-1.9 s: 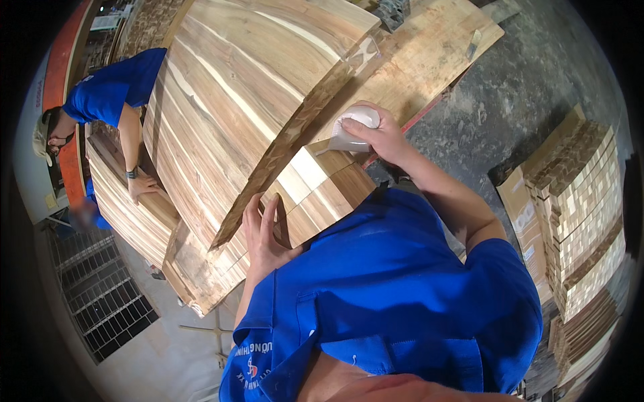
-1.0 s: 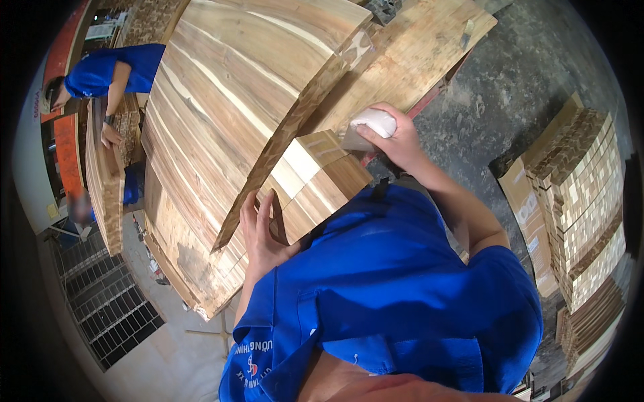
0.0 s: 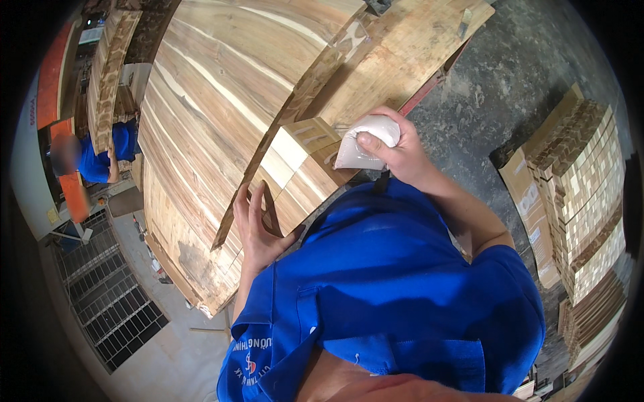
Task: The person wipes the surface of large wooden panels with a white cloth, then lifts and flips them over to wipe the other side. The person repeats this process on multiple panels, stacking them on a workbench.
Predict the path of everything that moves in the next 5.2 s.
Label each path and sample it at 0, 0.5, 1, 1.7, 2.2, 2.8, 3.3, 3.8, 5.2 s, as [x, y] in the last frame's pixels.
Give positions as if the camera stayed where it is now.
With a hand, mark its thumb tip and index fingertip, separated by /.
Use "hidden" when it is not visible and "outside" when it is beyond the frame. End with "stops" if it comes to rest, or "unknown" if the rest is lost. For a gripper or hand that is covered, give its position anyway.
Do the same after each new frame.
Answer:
white plastic glue bag: [366, 141] [382, 133] [452, 68] [219, 161] [184, 257] [248, 192] [286, 191] stops
large wooden tabletop panel: [231, 95] [231, 95] [231, 95] [231, 95] [231, 95] [231, 95] [231, 95] [244, 94] [200, 71]
left hand: [296, 229]/[260, 182] [304, 224]/[263, 179] [356, 145]/[334, 102] [284, 234]/[257, 205] [274, 236]/[253, 214] [264, 243]/[248, 230] [236, 219]/[250, 214] [239, 192]/[245, 194] [188, 209]/[193, 204]
right hand: [357, 140]/[358, 125] [375, 126]/[378, 119] [460, 51]/[431, 41] [211, 126]/[205, 144] [176, 236]/[183, 251] [240, 150]/[241, 177] [350, 122]/[343, 121] [266, 159]/[259, 164] [228, 88]/[216, 93]

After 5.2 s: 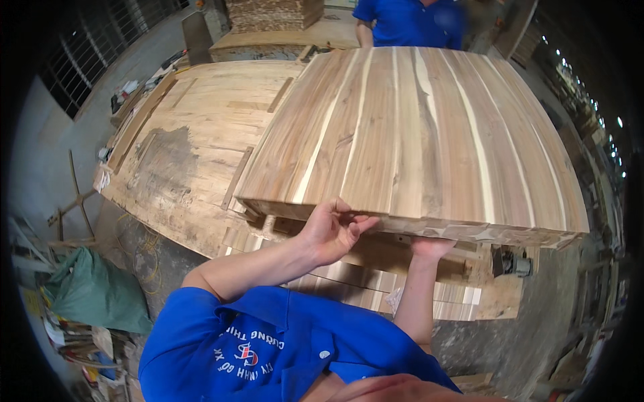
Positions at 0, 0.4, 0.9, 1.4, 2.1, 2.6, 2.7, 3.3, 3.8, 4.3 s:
large wooden tabletop panel: [413, 136] [369, 91] [273, 99] [164, 85] [154, 71] [158, 75] [162, 73] [169, 97] [187, 118] [192, 120]
left hand: [349, 204]/[358, 210] [310, 175]/[309, 112] [205, 154]/[195, 120] [160, 166]/[163, 153] [109, 142]/[112, 137] [104, 141]/[107, 139] [104, 141]/[108, 140] [115, 152]/[122, 151] [137, 181]/[143, 177] [133, 183]/[139, 184]
right hand: [462, 222]/[446, 200] [463, 187]/[446, 156] [263, 72]/[315, 46] [124, 111]/[146, 87] [141, 174]/[156, 127] [171, 186]/[178, 163] [170, 186]/[177, 165] [163, 173]/[174, 155] [172, 190]/[177, 175] [167, 193]/[173, 180]

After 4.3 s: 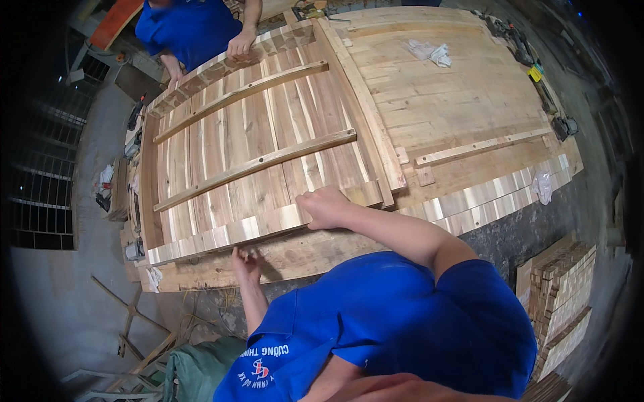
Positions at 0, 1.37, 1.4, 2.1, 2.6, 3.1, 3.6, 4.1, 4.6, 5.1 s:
white plastic glue bag: [542, 187] [545, 186] [545, 186] [494, 162] [380, 239] [388, 247] [388, 241] [384, 233] [386, 238] [384, 223]
large wooden tabletop panel: [257, 141] [300, 149] stops
left hand: [232, 247]/[238, 244] [489, 229]/[497, 186] [489, 228]/[498, 184] [488, 210]/[496, 188] [507, 206]/[512, 195] [510, 205]/[512, 190] [510, 205]/[514, 192] [503, 196]/[507, 188] [512, 205]/[510, 191] [512, 208]/[512, 196]
right hand: [313, 223]/[309, 206] [539, 188]/[539, 188] [539, 188]/[539, 188] [488, 140]/[464, 137] [388, 221]/[360, 228] [384, 239]/[385, 231] [383, 233]/[385, 225] [376, 226]/[371, 212] [377, 229]/[377, 214] [373, 212]/[371, 199]

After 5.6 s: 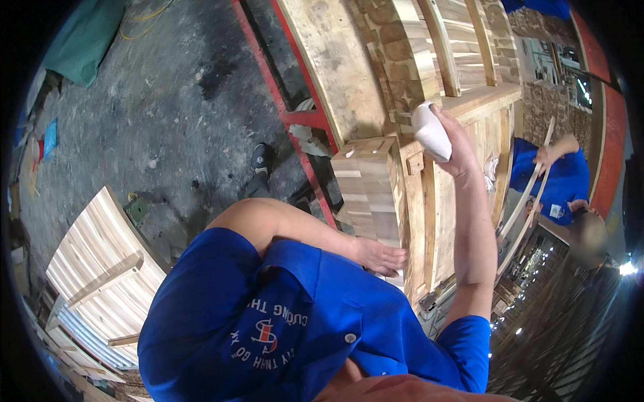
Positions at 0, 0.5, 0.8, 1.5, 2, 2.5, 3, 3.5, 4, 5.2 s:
white plastic glue bag: [431, 132] [398, 128] [398, 125] [373, 123] [371, 126] [478, 234] [432, 320] [433, 314] [435, 340] [402, 342]
striped laminated wooden beam: [385, 226] [385, 226] [385, 226] [385, 226] [385, 226] [385, 226] [385, 226] [408, 242] [428, 272] [520, 266]
left hand: [386, 270]/[402, 272] [386, 267]/[399, 270] [386, 267]/[400, 271] [384, 269]/[400, 270] [383, 267]/[398, 271] [388, 256]/[406, 254] [396, 260]/[414, 235] [393, 241]/[408, 221] [415, 255]/[435, 243] [464, 243]/[482, 240]
right hand: [434, 113]/[414, 116] [391, 105]/[399, 112] [392, 103]/[401, 105] [362, 103]/[371, 107] [356, 110]/[364, 104] [488, 209]/[471, 207] [439, 317]/[442, 306] [439, 315]/[442, 302] [441, 342]/[447, 333] [404, 346]/[411, 339]

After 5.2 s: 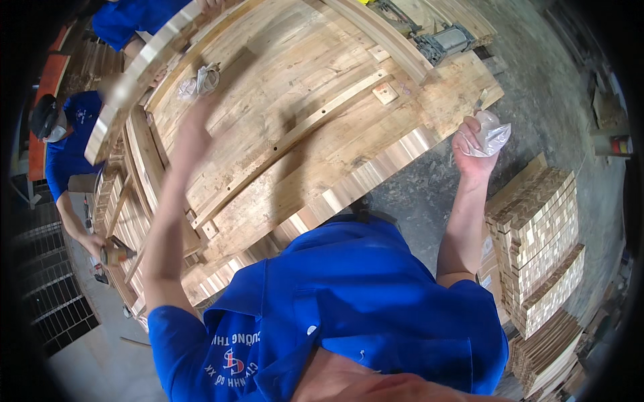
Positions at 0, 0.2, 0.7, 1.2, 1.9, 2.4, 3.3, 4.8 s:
white plastic glue bag: [489, 136] [480, 125] [458, 93] [484, 117] [467, 102] [425, 91] [499, 92] [457, 115]
striped laminated wooden beam: [322, 206] [317, 213] [311, 192] [304, 197] [307, 184] [318, 197] [298, 147] [286, 148]
left hand: [233, 130]/[218, 95] [290, 254]/[286, 216] [283, 236]/[267, 223] [299, 238]/[281, 220] [297, 229]/[275, 193] [305, 242]/[291, 231] [296, 185]/[286, 176] [276, 220]/[270, 212]
right hand: [502, 123]/[482, 115] [488, 115]/[472, 108] [466, 75]/[446, 77] [492, 99]/[478, 99] [470, 83]/[450, 83] [424, 66]/[405, 76] [511, 67]/[484, 62] [461, 108]/[455, 101]

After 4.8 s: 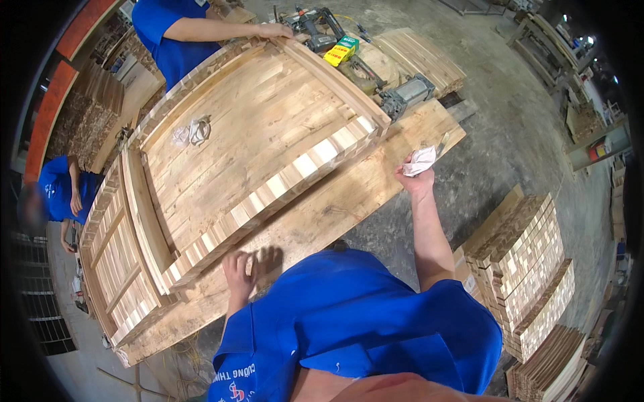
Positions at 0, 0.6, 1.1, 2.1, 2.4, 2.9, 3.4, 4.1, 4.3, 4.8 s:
white plastic glue bag: [421, 161] [408, 123] stops
left hand: [254, 262]/[249, 253] [270, 270]/[266, 266] [269, 269]/[264, 269] [269, 268]/[268, 274] stops
right hand: [425, 154]/[418, 149] [432, 149]/[420, 146] [415, 147]/[414, 147] [406, 150]/[404, 151] [409, 151]/[406, 153] [408, 150]/[405, 157] [406, 151]/[403, 157] [408, 157]/[408, 156] [403, 159]/[401, 161] [426, 124]/[432, 126]

